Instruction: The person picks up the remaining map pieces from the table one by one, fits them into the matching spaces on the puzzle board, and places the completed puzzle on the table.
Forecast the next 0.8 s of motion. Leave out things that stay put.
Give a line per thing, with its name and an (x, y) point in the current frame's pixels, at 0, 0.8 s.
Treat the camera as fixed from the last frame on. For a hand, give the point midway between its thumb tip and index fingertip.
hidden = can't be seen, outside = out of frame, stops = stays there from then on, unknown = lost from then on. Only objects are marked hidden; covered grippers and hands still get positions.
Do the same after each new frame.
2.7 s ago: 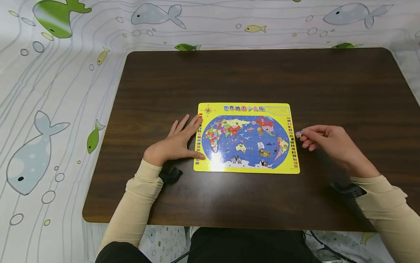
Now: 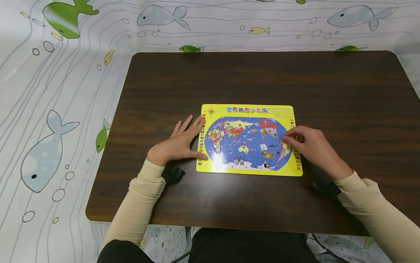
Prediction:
right hand: (282, 140) (253, 109)

